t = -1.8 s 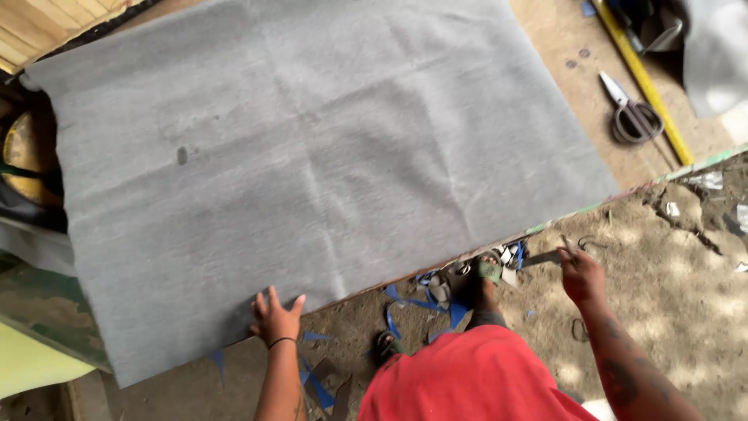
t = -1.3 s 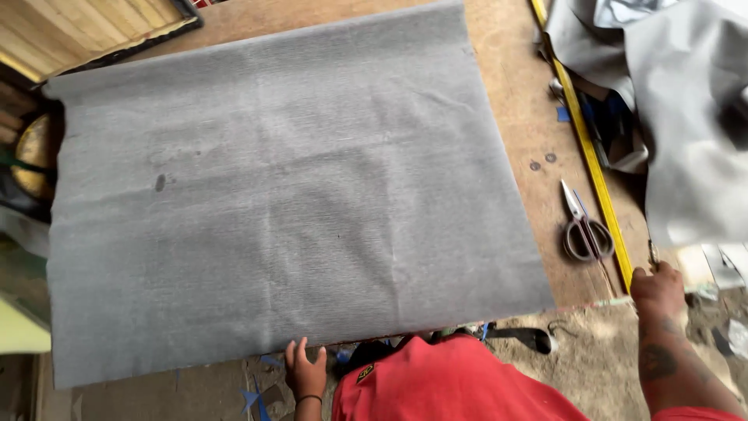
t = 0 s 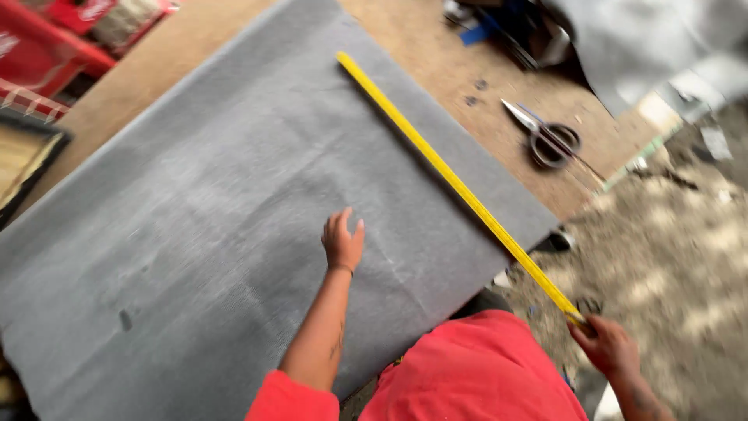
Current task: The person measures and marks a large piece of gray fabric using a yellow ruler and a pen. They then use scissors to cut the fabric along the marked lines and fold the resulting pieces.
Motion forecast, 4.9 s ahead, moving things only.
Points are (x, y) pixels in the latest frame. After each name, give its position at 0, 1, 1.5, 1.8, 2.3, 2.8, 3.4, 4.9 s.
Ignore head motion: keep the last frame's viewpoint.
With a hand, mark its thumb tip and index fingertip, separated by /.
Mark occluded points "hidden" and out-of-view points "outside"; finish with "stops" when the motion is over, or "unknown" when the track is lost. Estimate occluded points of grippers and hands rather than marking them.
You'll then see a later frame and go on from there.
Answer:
yellow ruler: (462, 193) (509, 188) (510, 184) (509, 186) (504, 179) (484, 164) (469, 146) (383, 78)
dark pen: hidden (543, 232) (549, 233) (548, 234) (548, 234) (548, 236) (549, 240) (365, 23)
left hand: (360, 223)/(350, 209) (453, 164)/(423, 135) (440, 143)/(413, 121) (422, 133)/(396, 112) (408, 109)/(387, 97) (399, 113)/(385, 97) (426, 128)/(386, 95) (427, 128)/(387, 92)
right hand: (570, 326)/(585, 331) (534, 250)/(532, 246) (538, 248)/(537, 244) (537, 250)/(536, 243) (535, 249)/(535, 242) (533, 250)/(534, 242) (537, 253)/(534, 249) (354, 44)/(355, 42)

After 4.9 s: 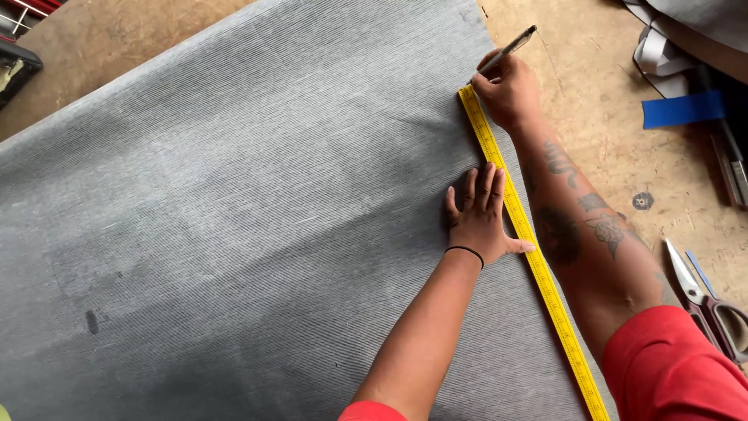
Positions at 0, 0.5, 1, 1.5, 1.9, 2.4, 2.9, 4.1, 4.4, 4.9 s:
yellow ruler: (547, 287) (537, 272) (547, 286) (539, 276) (539, 276) (537, 274) (536, 275) (438, 419) outside outside
dark pen: (507, 50) (566, 99) (521, 66) (500, 52) (504, 55) (503, 57) (496, 58) outside outside outside
left hand: (536, 248)/(497, 169) (534, 248)/(496, 170) (536, 249)/(498, 168) (535, 246)/(497, 168) (534, 245)/(496, 167) (532, 246)/(496, 167) (531, 244)/(495, 167) (395, 335)/(356, 265) (359, 329)/(332, 264) (371, 320)/(338, 258)
right hand: (476, 77)/(478, 73) (557, 84)/(562, 94) (485, 70)/(486, 71) (468, 71)/(471, 79) (472, 71)/(473, 76) (467, 72)/(468, 77) (461, 74)/(463, 78) outside outside outside

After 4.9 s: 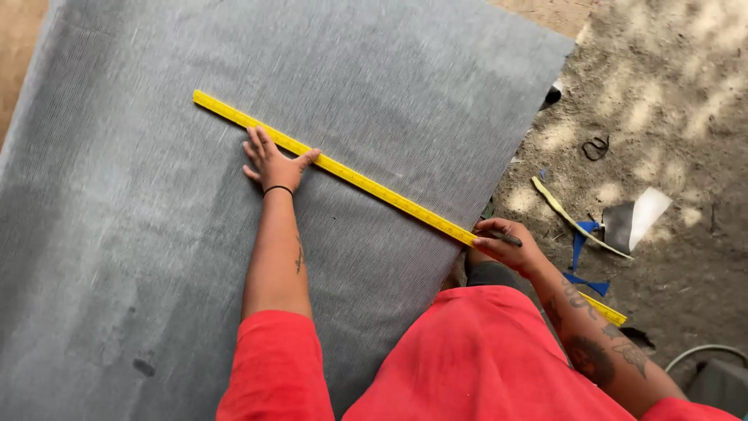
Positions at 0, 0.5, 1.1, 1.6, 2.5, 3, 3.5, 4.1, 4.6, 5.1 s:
yellow ruler: (403, 203) (400, 205) (400, 204) (400, 203) (365, 187) (338, 172) (328, 166) (329, 164) (342, 173) (368, 271)
dark pen: (504, 237) (502, 239) (501, 239) (501, 240) (507, 126) (194, 41) (188, 52) (191, 50) (410, 106) (450, 227)
left hand: (319, 150)/(258, 127) (314, 146)/(254, 121) (313, 144)/(253, 120) (316, 147)/(253, 120) (320, 148)/(253, 121) (327, 148)/(254, 121) (324, 145)/(253, 119) (322, 145)/(255, 118) (316, 142)/(255, 117) (306, 243)/(247, 229)
right hand: (474, 242)/(477, 229) (473, 246)/(477, 232) (473, 243)/(477, 231) (471, 244)/(477, 233) (476, 122)/(470, 115) (185, 65)/(186, 65) (184, 78)/(187, 76) (182, 71)/(186, 70) (393, 101)/(394, 94) unknown

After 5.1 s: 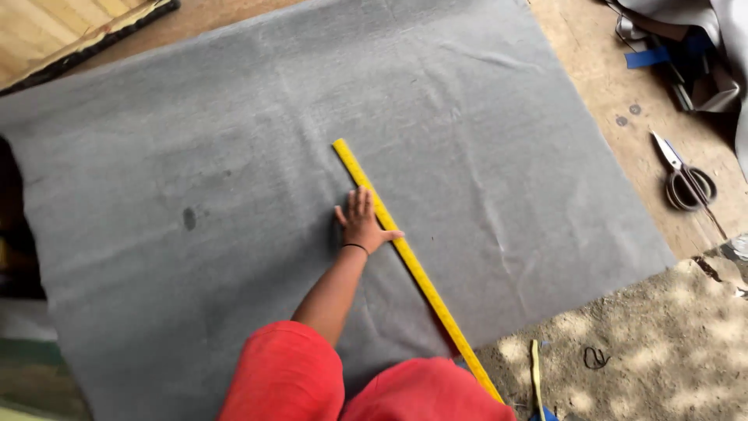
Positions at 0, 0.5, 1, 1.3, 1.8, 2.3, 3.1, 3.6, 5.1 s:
yellow ruler: (430, 292) (374, 364) (358, 351) (341, 326) (336, 319) (337, 319) (319, 275) (307, 255) (282, 386)
dark pen: (514, 311) (474, 414) outside outside outside outside (329, 195) (291, 124) hidden
left hand: (404, 235)/(370, 192) (338, 291)/(306, 264) (330, 269)/(312, 237) (312, 237)/(298, 212) (303, 216)/(291, 193) (303, 217)/(293, 194) (304, 220)/(295, 197) (302, 218)/(295, 194) (238, 305)/(222, 281)

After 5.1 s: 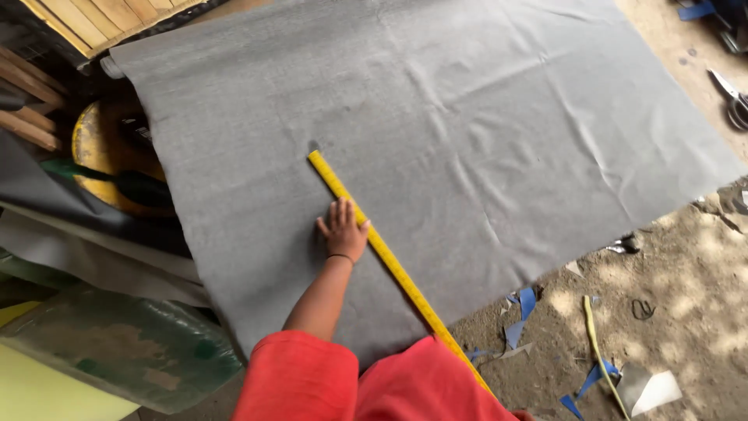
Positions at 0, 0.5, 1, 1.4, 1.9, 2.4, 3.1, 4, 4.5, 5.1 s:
yellow ruler: (415, 295) (353, 403) (316, 357) (277, 301) (275, 300) (284, 325) (285, 322) (286, 333) (279, 311) (251, 268)
dark pen: hidden hidden hidden outside (339, 403) (333, 405) (339, 398) (339, 405) (390, 404) (234, 136)
left hand: (368, 223)/(349, 203) (308, 331)/(285, 302) (280, 279)/(259, 248) (250, 216)/(230, 186) (246, 210)/(226, 179) (259, 233)/(241, 200) (259, 228)/(240, 196) (257, 239)/(239, 194) (264, 246)/(242, 198) (252, 245)/(240, 202)

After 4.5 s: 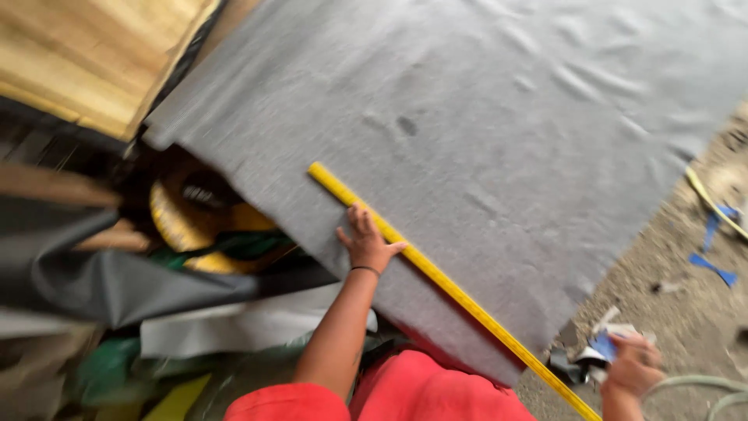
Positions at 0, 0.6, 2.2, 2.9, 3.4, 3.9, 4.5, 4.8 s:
yellow ruler: (462, 301) (423, 273) (446, 272) (577, 371) (667, 284) (711, 137) (679, 48) (712, 69)
dark pen: (625, 340) (336, 151) (596, 292) (736, 310) outside outside outside outside
large gray fabric sheet: (479, 117) (479, 117) (479, 117) (479, 117) (479, 117) (479, 117) (531, 57) (542, 69)
left hand: (407, 247)/(363, 210) (405, 251)/(368, 215) (414, 241)/(368, 209) (518, 326)/(466, 296) (552, 257)/(494, 247) (561, 179)/(510, 188) (649, 145)/(604, 160) (668, 168)/(621, 184)
right hand: (628, 331)/(620, 329) (320, 156)/(322, 154) (580, 280)/(577, 278) unknown

